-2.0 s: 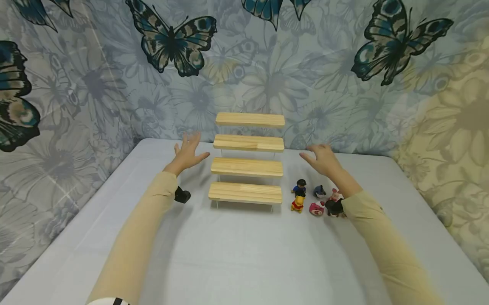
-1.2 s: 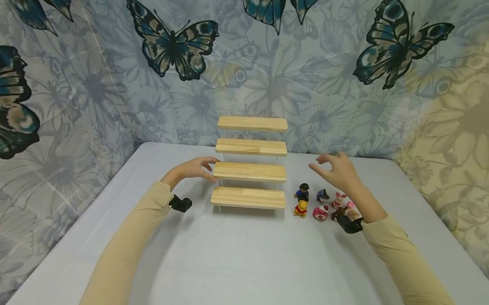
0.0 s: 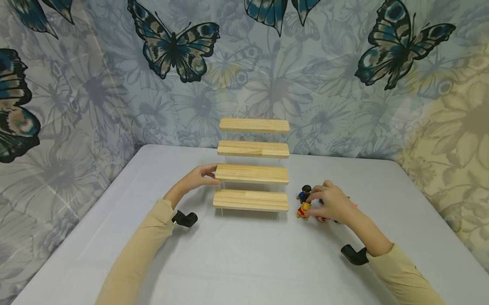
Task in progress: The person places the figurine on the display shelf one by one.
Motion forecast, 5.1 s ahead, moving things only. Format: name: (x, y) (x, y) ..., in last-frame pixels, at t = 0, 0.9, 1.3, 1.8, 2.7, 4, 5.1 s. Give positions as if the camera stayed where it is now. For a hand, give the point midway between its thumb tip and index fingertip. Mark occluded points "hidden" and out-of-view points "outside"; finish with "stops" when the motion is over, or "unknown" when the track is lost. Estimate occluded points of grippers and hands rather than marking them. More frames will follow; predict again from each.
yellow Winnie the Pooh figurine: (304, 210) (304, 210) (308, 204) (310, 197) (305, 182) (276, 149) (250, 123)
right hand: (313, 210) (314, 209) (319, 203) (321, 195) (314, 177) (285, 142) (259, 115)

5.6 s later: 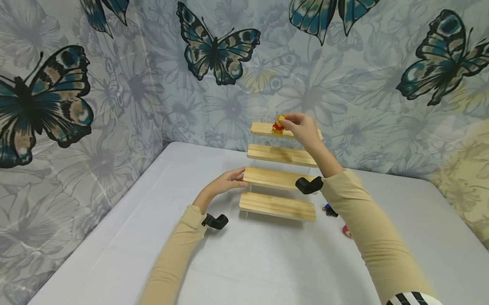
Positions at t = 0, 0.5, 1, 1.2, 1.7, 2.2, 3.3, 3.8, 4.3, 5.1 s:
yellow Winnie the Pooh figurine: (278, 126) (270, 121) (261, 122) stops
right hand: (288, 119) (280, 115) (269, 114) (268, 114) (271, 114) (278, 124) (306, 158) (349, 168) (362, 189) (364, 218)

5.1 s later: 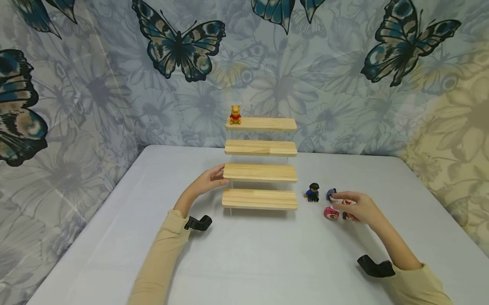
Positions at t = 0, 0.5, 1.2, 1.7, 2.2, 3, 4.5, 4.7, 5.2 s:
round pink bear figurine: (331, 213) (331, 213) (330, 212) (327, 197) (326, 180) (311, 159) (277, 132) (272, 129) (265, 123)
right hand: (340, 201) (338, 209) (339, 208) (336, 195) (338, 177) (325, 156) (287, 126) (282, 123) (274, 117)

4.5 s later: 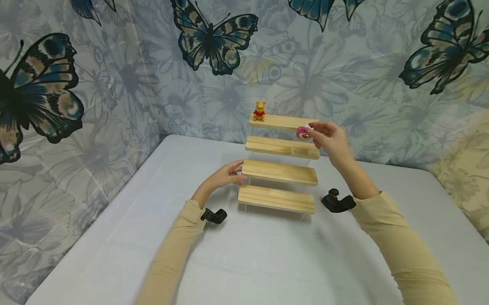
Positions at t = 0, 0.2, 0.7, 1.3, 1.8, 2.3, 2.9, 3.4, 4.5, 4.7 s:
round pink bear figurine: (304, 133) (299, 129) (291, 123) (281, 119) stops
right hand: (315, 127) (310, 124) (302, 117) (292, 113) (289, 111) (289, 111) (289, 112) (294, 118) (334, 164) (338, 169)

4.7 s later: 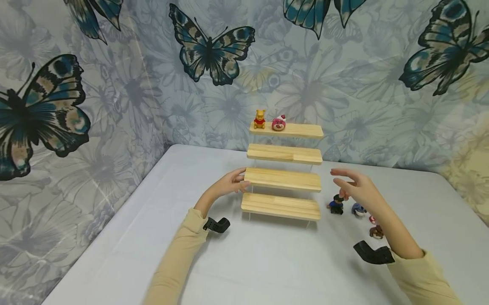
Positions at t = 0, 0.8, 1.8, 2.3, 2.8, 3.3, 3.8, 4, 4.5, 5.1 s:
brown animal figurine: (377, 232) (377, 232) (377, 232) (377, 232) (377, 230) (378, 230) (373, 222) (370, 218) (365, 207) (361, 184)
right hand: (338, 174) (375, 195) (392, 220) (389, 225) (389, 226) (388, 224) (386, 217) (382, 213) (377, 202) (376, 180)

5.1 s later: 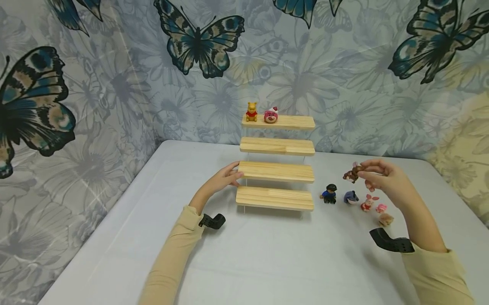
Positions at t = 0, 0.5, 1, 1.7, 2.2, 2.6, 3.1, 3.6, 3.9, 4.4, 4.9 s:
brown animal figurine: (352, 174) (349, 164) (343, 152) (325, 131) (313, 121) (304, 119) (295, 118) stops
right hand: (367, 170) (362, 158) (356, 146) (339, 125) (326, 114) (316, 110) (307, 109) (303, 109) (303, 109) (309, 115) (319, 123)

